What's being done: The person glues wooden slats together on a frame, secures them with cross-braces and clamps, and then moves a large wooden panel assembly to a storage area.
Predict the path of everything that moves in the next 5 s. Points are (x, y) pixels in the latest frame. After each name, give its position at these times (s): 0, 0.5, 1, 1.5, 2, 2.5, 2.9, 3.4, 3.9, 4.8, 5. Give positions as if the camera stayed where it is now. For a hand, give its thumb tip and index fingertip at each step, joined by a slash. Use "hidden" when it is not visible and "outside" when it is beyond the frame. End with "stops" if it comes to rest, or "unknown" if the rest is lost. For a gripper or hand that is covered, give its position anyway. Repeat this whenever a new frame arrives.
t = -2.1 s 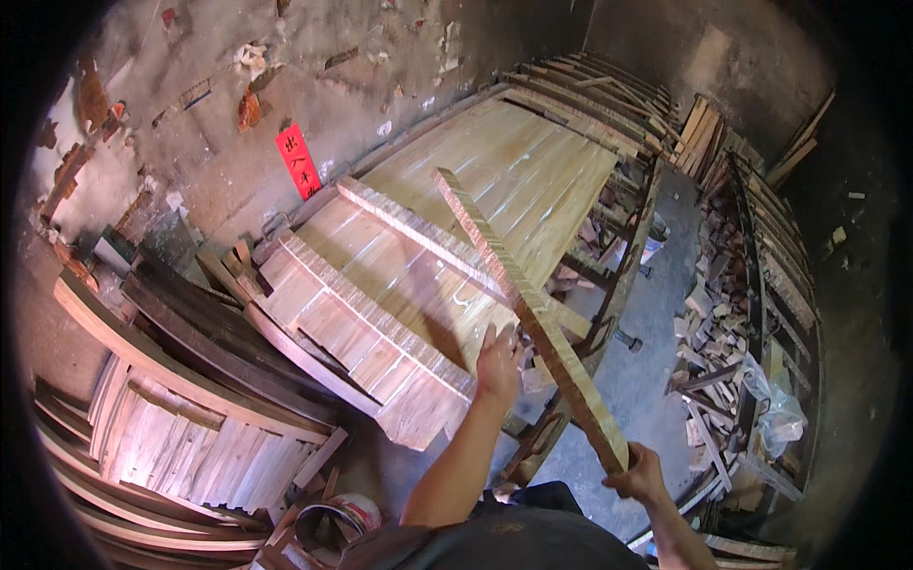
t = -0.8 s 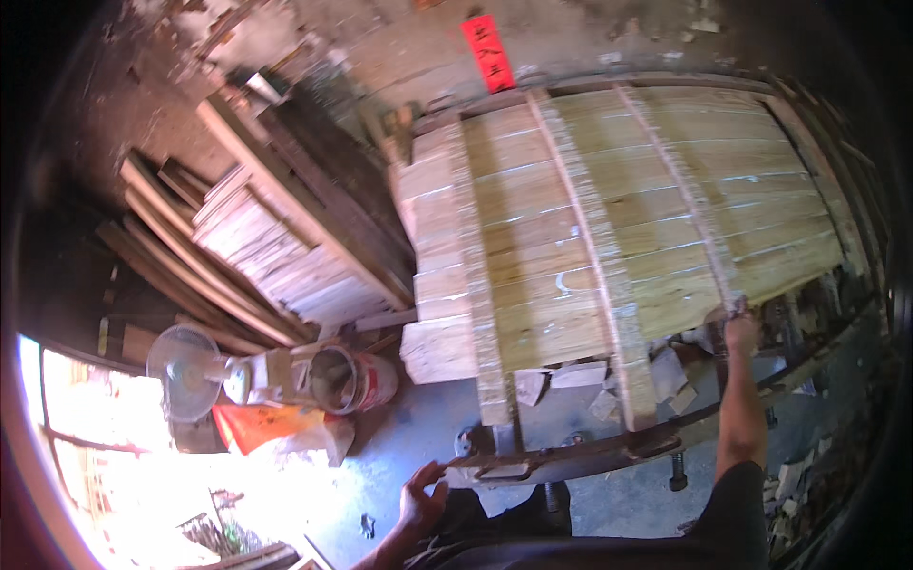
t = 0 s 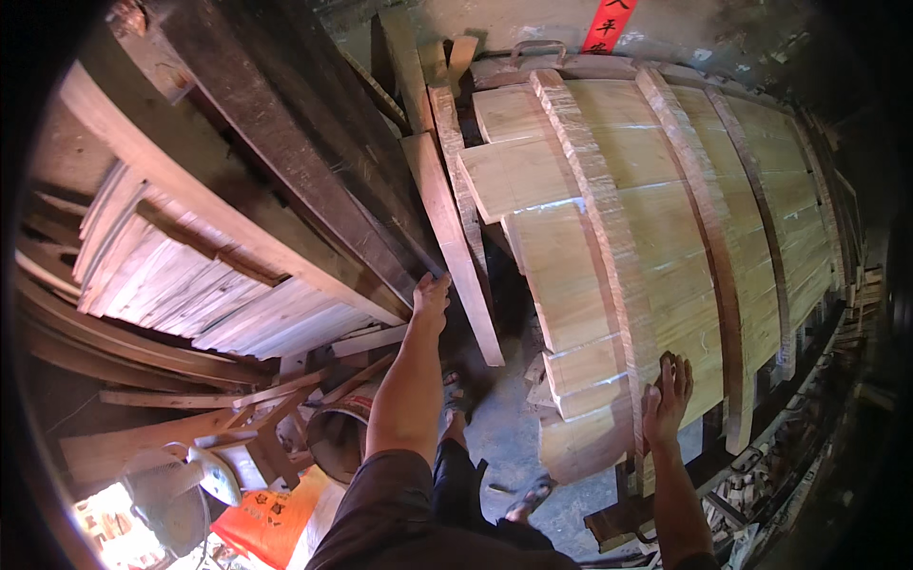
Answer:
smooth flat wooden plank: (454, 242) (444, 242) (495, 178) (563, 128) (617, 246) (607, 240) (619, 317) stops
rough glue-crusted wooden batten: (461, 178) (461, 178) (461, 178) (461, 178) (461, 178) (456, 197) (435, 215) (565, 456) hidden (745, 555) (761, 540)
left hand: (447, 277)/(437, 274) (452, 274)/(446, 277) (493, 194)/(494, 199) outside (563, 189)/(543, 204) (456, 119)/(429, 125) (424, 200)/(405, 185) (589, 485)/(613, 427) unknown
right hand: (656, 388)/(667, 362) (654, 391)/(665, 369) (534, 454)/(595, 403) (524, 460)/(610, 416) (633, 466)/(674, 433) (631, 462)/(675, 438) (638, 437)/(680, 417) (493, 444)/(522, 399) outside outside outside

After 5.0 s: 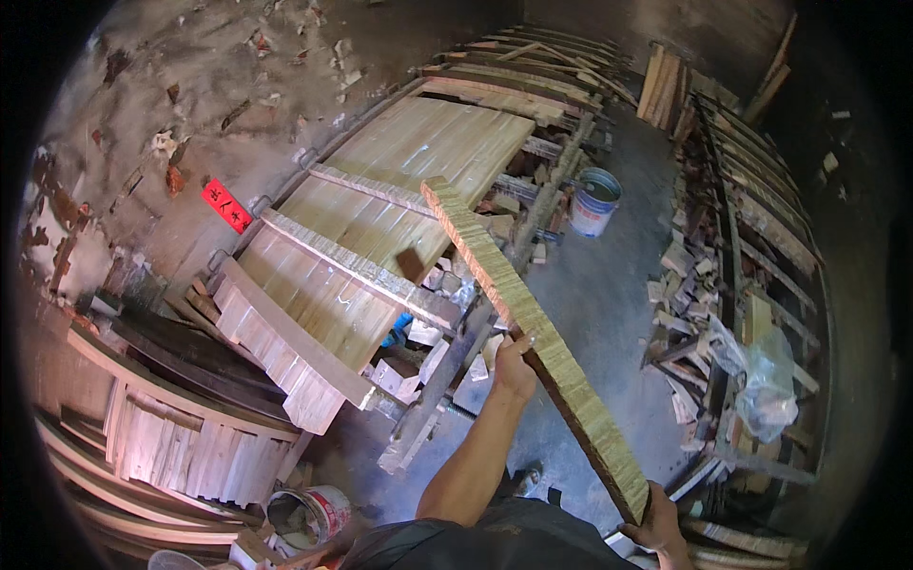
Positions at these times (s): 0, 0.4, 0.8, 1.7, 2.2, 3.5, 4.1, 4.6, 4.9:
rough glue-crusted wooden batten: (542, 342) (523, 241) (455, 144) (433, 150) stops
dark square steel tube: (193, 370) (193, 370) (193, 370) (193, 370) (193, 370) (193, 370) (186, 349) (232, 423) (175, 388)
left hand: (530, 333)/(536, 318) (508, 259)/(502, 244) (438, 328)/(423, 315) (517, 411)/(493, 420) (511, 489)/(494, 499) (255, 516)/(248, 512) (176, 341)/(166, 348) (226, 397)/(224, 392) (194, 401)/(190, 386)
right hand: (617, 528)/(644, 485) (623, 386)/(623, 353) (537, 200)/(536, 188) (501, 186)/(494, 170) (478, 232)/(464, 215) (420, 404)/(415, 389) (316, 452)/(315, 433) (230, 427)/(231, 399) (235, 436)/(246, 405)

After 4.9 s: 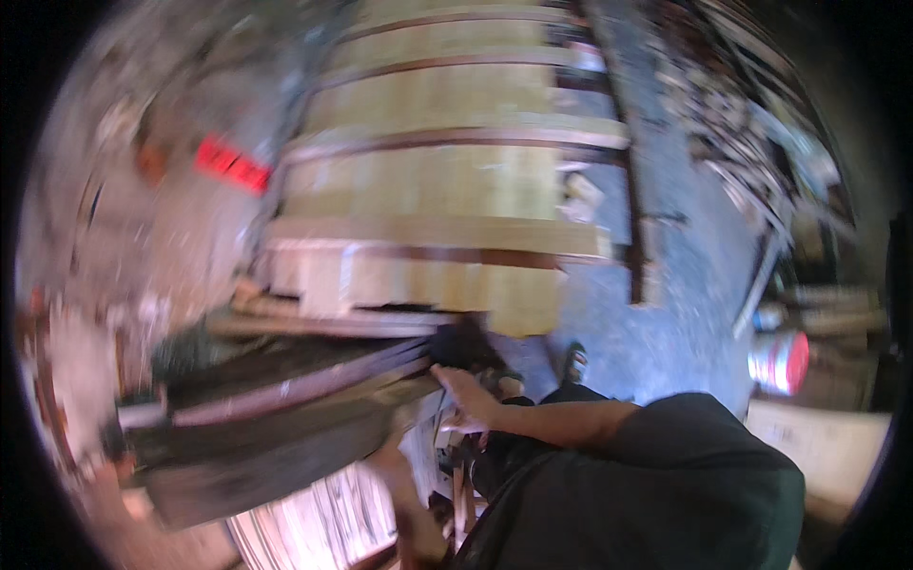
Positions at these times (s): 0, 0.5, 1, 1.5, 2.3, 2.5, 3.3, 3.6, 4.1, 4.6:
dark square steel tube: (314, 435) (457, 349) (699, 300) (710, 305) (614, 259) (602, 261) (459, 253) (437, 257) (428, 240) (423, 249)
left hand: (396, 418)/(366, 405) (513, 340)/(468, 307) (724, 278)/(723, 280) (720, 283)/(716, 285) (591, 228)/(544, 249) (585, 230)/(543, 248) (412, 222)/(369, 244) (366, 226)/(325, 247) (390, 259)/(387, 211) (375, 250)/(379, 228)
right hand: (443, 423)/(438, 370) (605, 377)/(608, 347) (774, 359)/(774, 341) (782, 319)/(777, 306) (710, 274)/(700, 238) (741, 280)/(736, 250) (714, 275)/(721, 266) (690, 269)/(687, 268) (585, 257)/(571, 216) (513, 251)/(499, 223)

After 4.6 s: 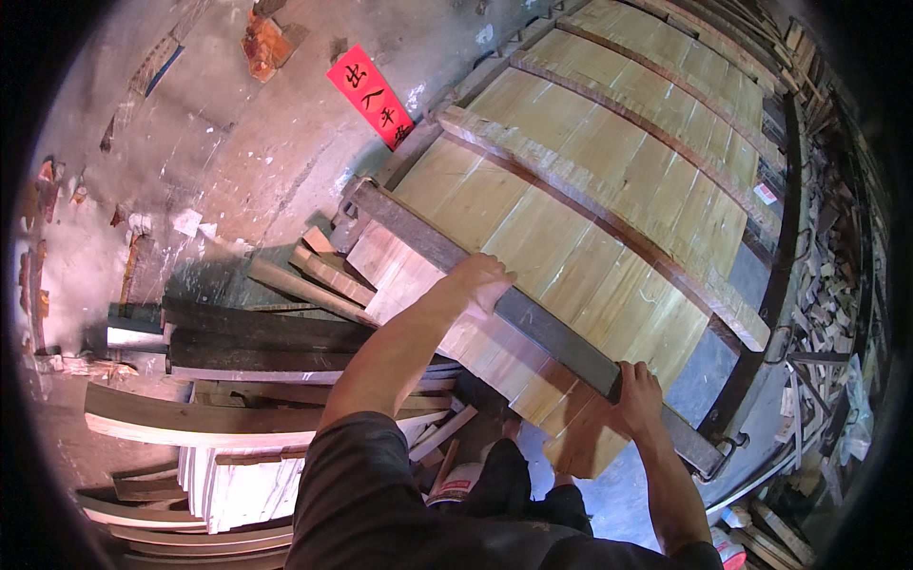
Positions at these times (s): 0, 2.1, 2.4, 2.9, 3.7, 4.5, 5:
dark square steel tube: (528, 316) (464, 358) stops
dark square steel tube: (271, 363) (336, 427) (361, 447) outside (772, 447) (784, 422) (783, 415)
left hand: (486, 302)/(504, 279) (369, 405)/(363, 405) (373, 426)/(358, 416) unknown
right hand: (614, 399)/(622, 366) (514, 491)/(508, 469) (514, 513)/(514, 486) (543, 554)/(585, 523) (745, 545)/(747, 543) (793, 482)/(798, 470) (787, 473)/(790, 463)

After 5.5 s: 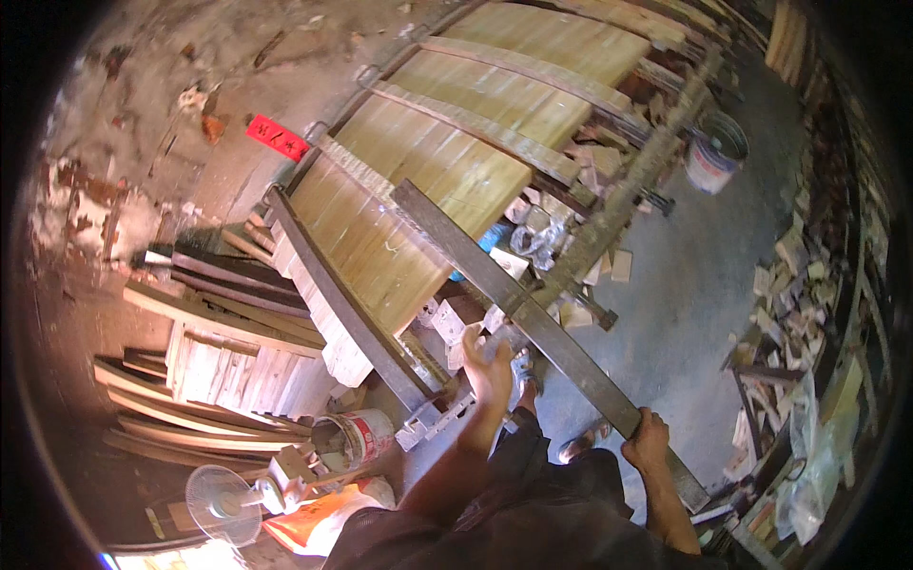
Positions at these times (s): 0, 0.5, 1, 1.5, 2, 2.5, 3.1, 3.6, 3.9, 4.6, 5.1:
dark square steel tube: (549, 339) (488, 272) (439, 237) (409, 214) (400, 208) (407, 205) (397, 188) (394, 193) (399, 192) (414, 190) (414, 190)
left hand: (508, 343)/(477, 326) (490, 252)/(437, 246) (414, 203)/(375, 202) (384, 181)/(352, 182) (372, 173)/(343, 174) (379, 173)/(346, 183) (388, 169)/(367, 175) (380, 170)/(355, 180) (384, 165)/(359, 177) (370, 430)/(356, 418) (381, 492)/(375, 484)
right hand: (638, 437)/(641, 413) (665, 432)/(676, 401) (621, 412)/(648, 377) (578, 378)/(578, 381) (550, 348)/(553, 362) (547, 315)/(559, 308) (468, 266)/(470, 218) (457, 261)/(460, 214) (464, 261)/(466, 216) (476, 258)/(477, 212) (566, 387)/(573, 362)

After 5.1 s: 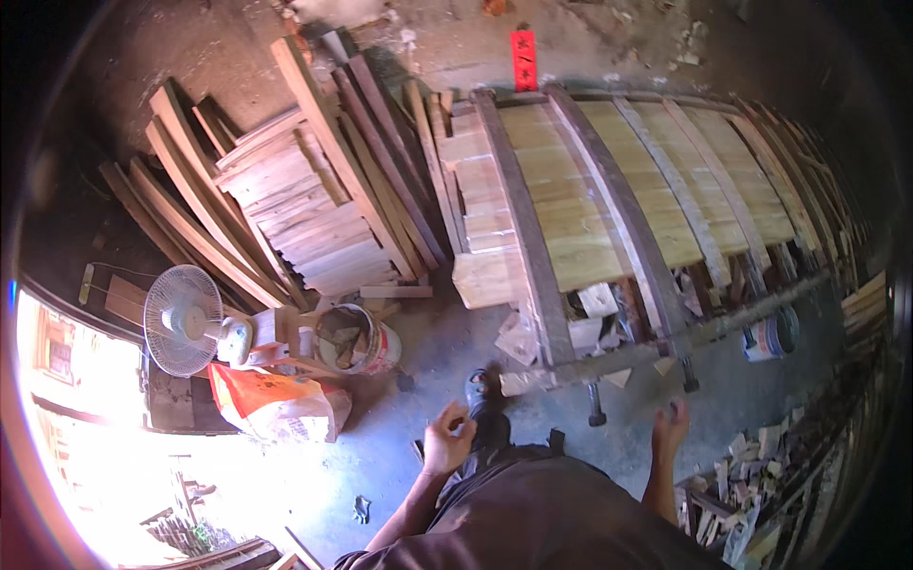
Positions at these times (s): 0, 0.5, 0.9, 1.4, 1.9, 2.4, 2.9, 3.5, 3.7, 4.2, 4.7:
dark square steel tube: (388, 164) (388, 164) (385, 144) (370, 164) (367, 196) (405, 281) (597, 370) (725, 413) (740, 408) (766, 348) (785, 270)
left hand: (467, 420)/(463, 409) (381, 245)/(380, 246) (383, 138)/(372, 141) (385, 164)/(371, 164) (403, 221)/(398, 210) (395, 271)/(409, 265) (624, 375)/(624, 376) (753, 424)/(747, 416) (755, 417)/(749, 417) (786, 336)/(782, 341) (792, 272)/(790, 273)
right hand: (659, 412)/(672, 397) (509, 343)/(517, 328) (460, 361)/(471, 348) (440, 392)/(456, 383) (416, 402)/(428, 396) (447, 465)/(483, 462) (513, 557)/(518, 557) outside (681, 569)/(687, 563) (751, 517)/(746, 522) (809, 378)/(805, 382)

